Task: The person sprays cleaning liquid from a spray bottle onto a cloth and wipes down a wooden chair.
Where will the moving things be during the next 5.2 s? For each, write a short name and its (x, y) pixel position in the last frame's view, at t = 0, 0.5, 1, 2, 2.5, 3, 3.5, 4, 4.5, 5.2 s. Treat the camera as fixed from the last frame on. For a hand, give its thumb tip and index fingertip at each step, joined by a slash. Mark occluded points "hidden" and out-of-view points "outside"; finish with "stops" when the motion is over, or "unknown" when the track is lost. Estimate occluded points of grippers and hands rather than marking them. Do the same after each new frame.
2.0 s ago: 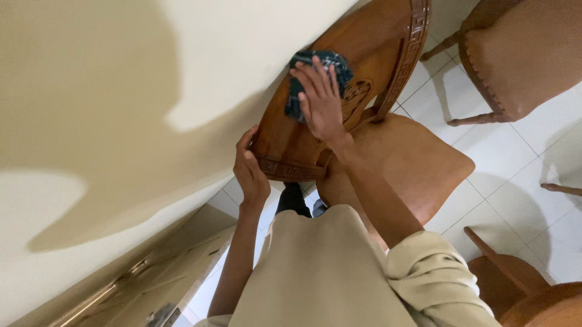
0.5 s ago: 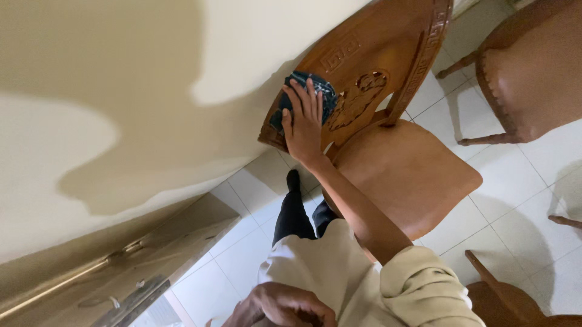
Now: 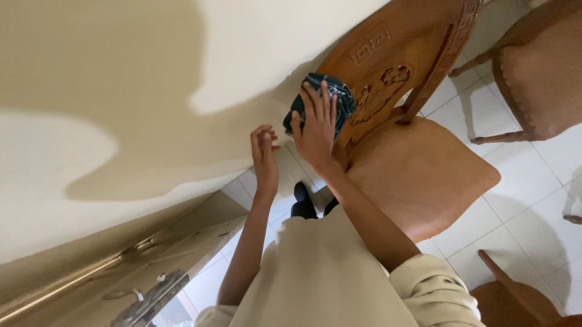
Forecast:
dark teal plaid cloth: (320, 105) (323, 131) (313, 120) (291, 102) (309, 81) (342, 45) (324, 85) (349, 69) (398, 42) (449, 19)
left hand: (267, 135)/(272, 128) (272, 98)/(287, 88) (256, 100)/(285, 88) (247, 100)/(269, 89) (274, 95)/(276, 81) (286, 94)/(283, 79) (293, 95)/(292, 85) (318, 103)/(318, 83) (332, 105)/(336, 84) (338, 104)/(343, 86)
right hand: (297, 113)/(301, 93) (308, 145)/(316, 122) (291, 137)/(287, 118) (270, 118)/(264, 110) (296, 94)/(286, 83) (323, 51)/(327, 25) (302, 90)/(303, 67) (333, 74)/(326, 55) (378, 46)/(376, 21) (430, 2)/outside

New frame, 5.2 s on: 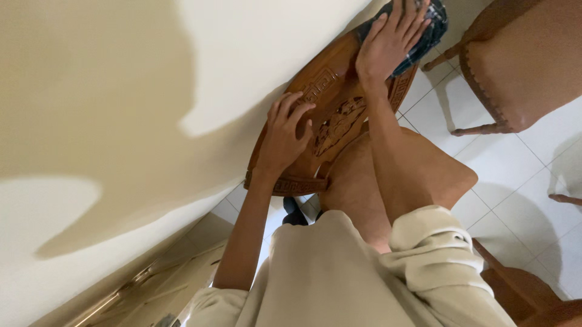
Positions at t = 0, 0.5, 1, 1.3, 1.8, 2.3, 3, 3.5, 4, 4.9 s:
dark teal plaid cloth: (405, 29) (324, 91) (371, 51) (406, 34) (406, 30) (405, 34) (317, 94) (311, 110) (315, 126) (316, 141)
left hand: (309, 122)/(311, 105) (305, 111)/(299, 88) (308, 116)/(304, 94) (303, 115)/(304, 98) (301, 112)/(305, 101) (300, 113)/(305, 102) (295, 107)/(296, 90) (296, 108)/(301, 93) (291, 142)/(296, 126) (284, 147)/(297, 133)
right hand: (383, 16)/outside (304, 95)/(308, 71) (351, 59)/(354, 31) (386, 38)/(390, 11) (394, 30)/(396, 7) (384, 39)/(395, 13) (295, 103)/(300, 76) (290, 119)/(307, 98) (310, 132)/(325, 111) (306, 149)/(315, 126)

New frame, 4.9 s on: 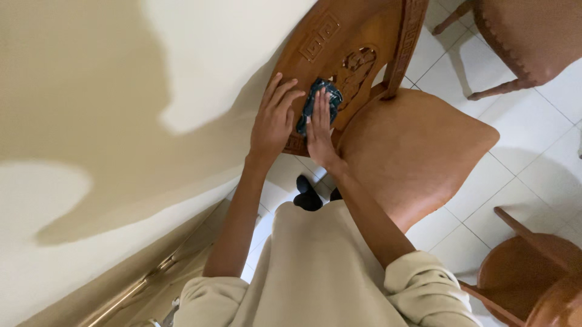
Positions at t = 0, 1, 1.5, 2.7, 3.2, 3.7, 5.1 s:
dark teal plaid cloth: (320, 105) (349, 68) (372, 39) (314, 114) (321, 117) (330, 85) (342, 75)
left hand: (287, 108)/(300, 93) (295, 107)/(302, 88) (292, 98)/(299, 82) (290, 102)/(296, 87) (292, 108)/(298, 93) (293, 105)/(293, 84) (290, 108)/(289, 76)
right hand: (310, 114)/(320, 90) (336, 69)/(356, 48) (362, 39)/(388, 14) (293, 141)/(312, 104) (302, 139)/(314, 105) (324, 114)/(318, 84) (331, 66)/(335, 49)

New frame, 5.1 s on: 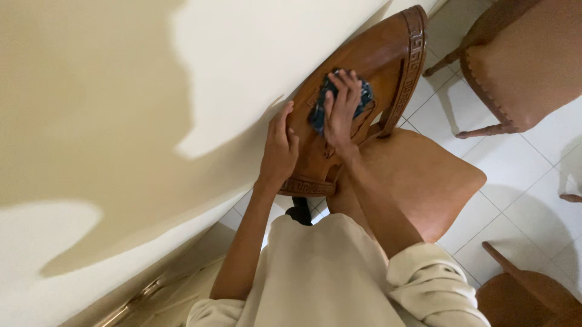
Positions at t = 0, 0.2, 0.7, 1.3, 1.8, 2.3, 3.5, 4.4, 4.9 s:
dark teal plaid cloth: (339, 100) (318, 128) (316, 146) (335, 104) (296, 134) (277, 149) (275, 157) (312, 105) (349, 69)
left hand: (292, 131)/(290, 102) (293, 126)/(289, 102) (302, 131)/(301, 112) (273, 137)/(275, 123) (245, 154)/(260, 135) (234, 166)/(254, 146) (240, 154)/(258, 142) (296, 151)/(291, 130) (297, 156)/(291, 134)
right hand: (329, 92)/(332, 76) (300, 133)/(305, 110) (302, 149)/(306, 125) (327, 94)/(345, 72) (275, 145)/(267, 133) (259, 171)/(250, 156) (262, 176)/(253, 162) (295, 113)/(288, 101) (329, 70)/(330, 51)

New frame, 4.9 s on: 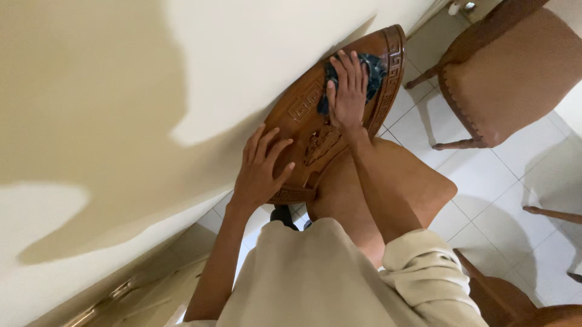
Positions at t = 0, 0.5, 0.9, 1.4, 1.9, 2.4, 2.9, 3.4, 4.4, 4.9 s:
dark teal plaid cloth: (352, 80) (373, 81) (318, 142) (308, 164) (312, 151) (308, 159) (304, 173) (299, 189) (297, 186) (312, 192)
left hand: (293, 165)/(289, 142) (297, 169)/(290, 143) (298, 170)/(290, 146) (287, 174)/(288, 160) (280, 168)/(285, 161) (278, 167)/(282, 160) (275, 167)/(280, 162) (275, 165)/(280, 162) (272, 165)/(279, 162) (269, 165)/(277, 162)
right hand: (332, 78)/(334, 58) (361, 72)/(385, 53) (312, 139)/(333, 121) (295, 165)/(309, 145) (306, 147)/(325, 129) (302, 158)/(317, 142) (304, 171)/(313, 162) (300, 185)/(300, 177) (299, 183)/(298, 177) (315, 177)/(316, 174)

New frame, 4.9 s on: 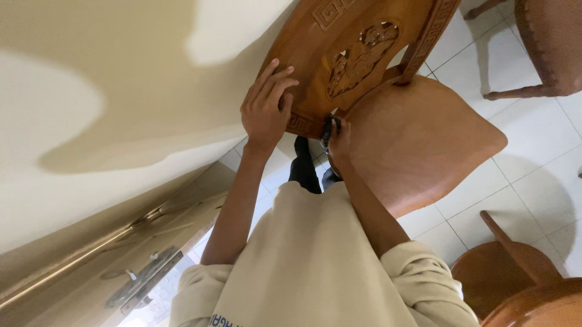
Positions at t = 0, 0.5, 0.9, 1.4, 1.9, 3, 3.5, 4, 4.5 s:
dark teal plaid cloth: (330, 133) (325, 90) (333, 80) (333, 76) (344, 62) (340, 61) (309, 116) (317, 80) (372, 39)
left hand: (283, 90)/(292, 85) (284, 91)/(293, 87) (283, 93)/(293, 86) (283, 90)/(293, 86) (285, 91)/(294, 85) (293, 89)/(300, 77) (293, 84)/(299, 76) (299, 83)/(305, 70) (303, 85)/(309, 73)
right hand: (335, 117)/(336, 114) (335, 93)/(339, 74) (322, 82)/(339, 59) (335, 73)/(347, 53) (351, 59)/(359, 36) (344, 52)/(350, 37) (310, 110)/(305, 96) (318, 77)/(319, 61) (392, 23)/(385, 17)

